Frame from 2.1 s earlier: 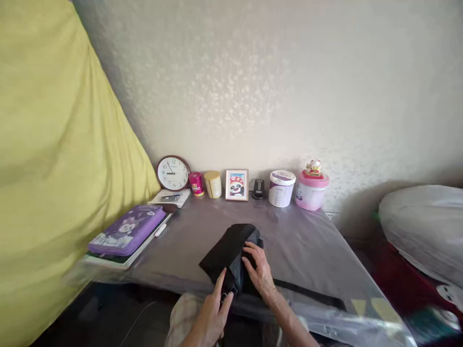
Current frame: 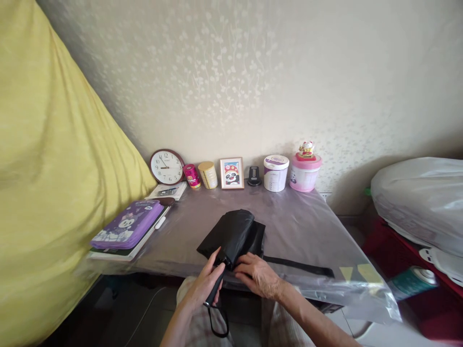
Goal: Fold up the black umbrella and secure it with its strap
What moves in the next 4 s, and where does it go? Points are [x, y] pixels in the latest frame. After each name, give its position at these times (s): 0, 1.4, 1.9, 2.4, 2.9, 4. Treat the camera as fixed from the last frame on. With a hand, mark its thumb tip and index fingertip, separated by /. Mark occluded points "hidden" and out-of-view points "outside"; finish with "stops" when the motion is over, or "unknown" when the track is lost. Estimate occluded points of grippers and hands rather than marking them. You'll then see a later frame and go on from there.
left hand: [224, 263]/[219, 249] [231, 270]/[225, 252] [232, 271]/[224, 253] [228, 273]/[228, 254] [230, 272]/[226, 254] [234, 272]/[233, 252]
right hand: [239, 275]/[235, 274] [255, 226]/[257, 221] [239, 250]/[239, 238] [233, 256]/[230, 239] [230, 247]/[225, 236] [261, 224]/[260, 219]

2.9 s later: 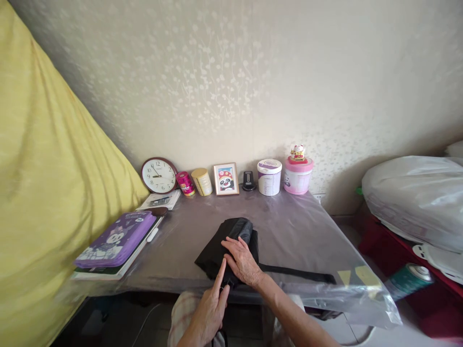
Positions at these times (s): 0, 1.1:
black folding umbrella: [227, 252] [237, 251]
right hand: [227, 256]/[221, 244] [258, 229]/[256, 225]

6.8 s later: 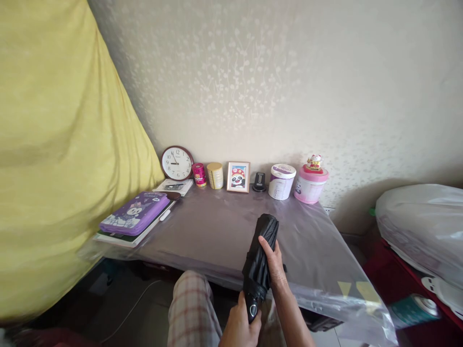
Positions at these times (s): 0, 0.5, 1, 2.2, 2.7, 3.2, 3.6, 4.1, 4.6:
black folding umbrella: [259, 262] [260, 263] [257, 264] [256, 269] [253, 269] [255, 273] [251, 267] [241, 251] [248, 250]
left hand: [255, 311]/[247, 294] [254, 316]/[246, 293] [249, 296]/[232, 262] [263, 296]/[261, 284] [260, 289]/[258, 286] [268, 301]/[268, 293] [267, 295]/[261, 278] [251, 262]/[242, 253] [255, 260]/[250, 253]
right hand: [261, 238]/[263, 238] [262, 239]/[264, 237] [262, 238]/[267, 239] [260, 234]/[264, 232] [280, 234]/[266, 229] [269, 271]/[259, 279] [265, 268]/[262, 275] [268, 260]/[270, 268] [272, 255]/[267, 248]

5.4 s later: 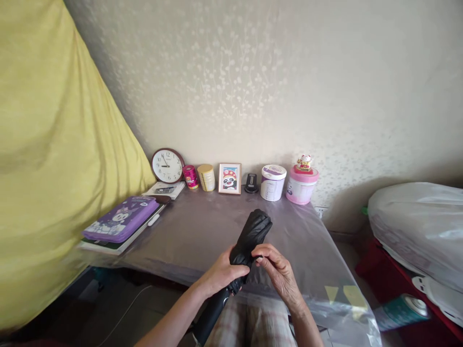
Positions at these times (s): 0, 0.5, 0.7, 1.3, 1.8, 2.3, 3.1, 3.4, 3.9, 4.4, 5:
black folding umbrella: [242, 256] [237, 259] [236, 260] [242, 268] [248, 258] [239, 247] [232, 250] stops
left hand: [247, 268]/[248, 254] [240, 271]/[242, 253] [240, 272]/[240, 250] [246, 281]/[247, 264] [240, 293]/[229, 256] [236, 278]/[226, 252] [222, 280]/[210, 250] [219, 282]/[217, 257] stops
right hand: [260, 259]/[254, 258] [248, 258]/[239, 255] [245, 255]/[245, 252] [256, 240]/[254, 236] [270, 225]/[268, 226] [265, 242]/[264, 240] [265, 250]/[264, 248] [262, 247]/[261, 245] [229, 241]/[227, 238] [225, 244]/[226, 240] [227, 239]/[227, 240]

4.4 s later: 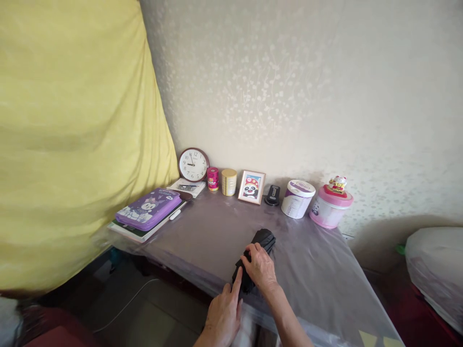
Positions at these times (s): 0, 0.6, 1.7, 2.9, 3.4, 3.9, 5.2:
black folding umbrella: [253, 261] [253, 260] [252, 261] [259, 264] [265, 264] [272, 271] [257, 267]
left hand: [237, 300]/[239, 270] [237, 301]/[239, 270] [235, 298]/[242, 268] [241, 297]/[243, 268] [252, 299]/[241, 269] [250, 299]/[249, 267] [227, 298]/[239, 269]
right hand: [246, 256]/[247, 252] [248, 251]/[247, 252] [249, 248]/[247, 249] [279, 260]/[277, 256] [281, 257]/[275, 253] [284, 257]/[282, 258] [324, 282]/[318, 278]

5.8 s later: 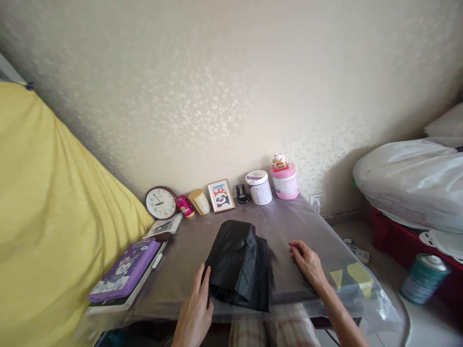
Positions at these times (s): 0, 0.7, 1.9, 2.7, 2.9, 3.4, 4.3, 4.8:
black folding umbrella: [236, 264] [251, 253] [240, 256] [248, 265] [246, 265] [249, 264] stops
left hand: [205, 301]/[210, 267] [228, 293]/[225, 274] [230, 294]/[224, 275] [223, 305]/[225, 280] [223, 304]/[222, 279] [226, 308]/[225, 279] [226, 310]/[230, 283] [225, 310]/[230, 282]
right hand: [293, 248]/[290, 245] [293, 249]/[290, 248] [276, 269]/[276, 267] [304, 275]/[297, 275] [301, 272]/[297, 271] [279, 238]/[279, 236] [236, 220]/[234, 219] [232, 220]/[234, 219]

